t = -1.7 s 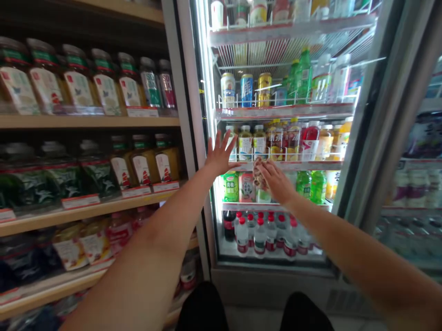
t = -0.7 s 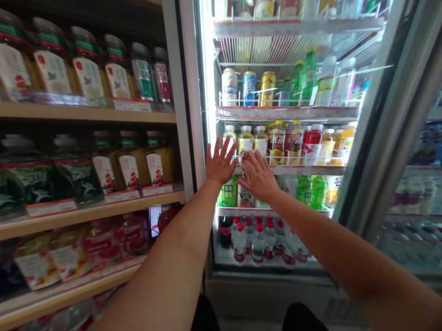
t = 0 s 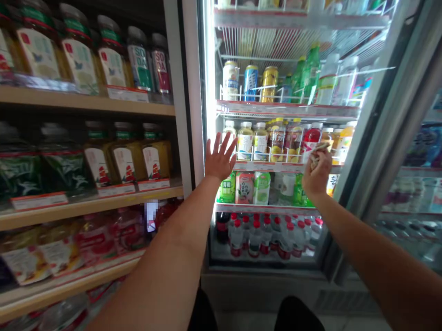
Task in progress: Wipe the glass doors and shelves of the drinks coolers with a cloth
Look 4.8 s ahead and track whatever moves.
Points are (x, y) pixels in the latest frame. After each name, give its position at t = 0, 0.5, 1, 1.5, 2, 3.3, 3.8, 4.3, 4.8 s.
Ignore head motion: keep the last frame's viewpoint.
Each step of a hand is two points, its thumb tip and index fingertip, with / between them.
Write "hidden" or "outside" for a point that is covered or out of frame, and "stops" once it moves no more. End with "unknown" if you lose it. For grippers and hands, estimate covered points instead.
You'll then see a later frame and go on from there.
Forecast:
small beige patterned cloth: (316, 155) (261, 159) (315, 148) (296, 151) (328, 156) (306, 148) (312, 140) (260, 178) (315, 144)
right hand: (308, 161)/(313, 150) (266, 168)/(256, 163) (310, 155)/(313, 144) (297, 159)/(290, 150) (323, 165)/(322, 155) (306, 157)/(301, 146) (307, 148)/(305, 134) (274, 184)/(257, 179) (306, 147)/(311, 131)

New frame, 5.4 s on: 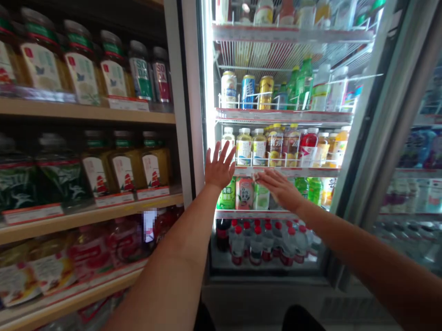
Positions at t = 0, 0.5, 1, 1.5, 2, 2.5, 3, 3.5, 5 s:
small beige patterned cloth: (258, 177) (264, 145) (285, 141) (249, 143) (263, 133) (257, 153) (274, 143) (269, 152) (264, 160)
right hand: (273, 187)/(255, 179) (268, 161)/(259, 145) (285, 152)/(279, 137) (253, 155)/(242, 141) (266, 147)/(258, 133) (257, 169)/(250, 155) (270, 161)/(268, 145) (266, 169)/(261, 154) (270, 169)/(261, 160)

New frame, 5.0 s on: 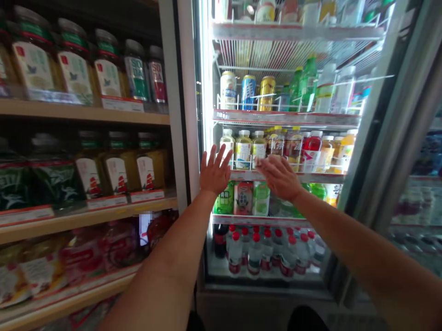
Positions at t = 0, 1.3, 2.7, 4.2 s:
small beige patterned cloth: (262, 165) (279, 140) (264, 137) (264, 141)
left hand: (227, 166)/(232, 150) (232, 142)/(232, 123) stops
right hand: (269, 174)/(259, 164) (284, 150)/(279, 135) (271, 150)/(263, 135) (268, 157)/(261, 141)

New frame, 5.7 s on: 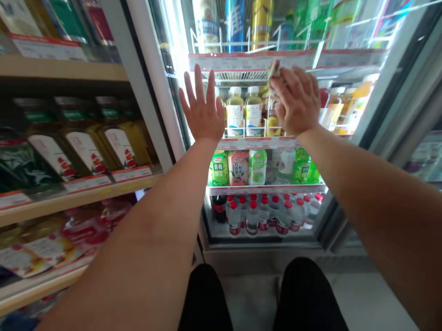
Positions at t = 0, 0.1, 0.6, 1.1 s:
small beige patterned cloth: (276, 77) (300, 62) stops
right hand: (278, 101)/(273, 76) (293, 89)/(295, 62) (294, 89)/(299, 65) (290, 93)/(292, 67)

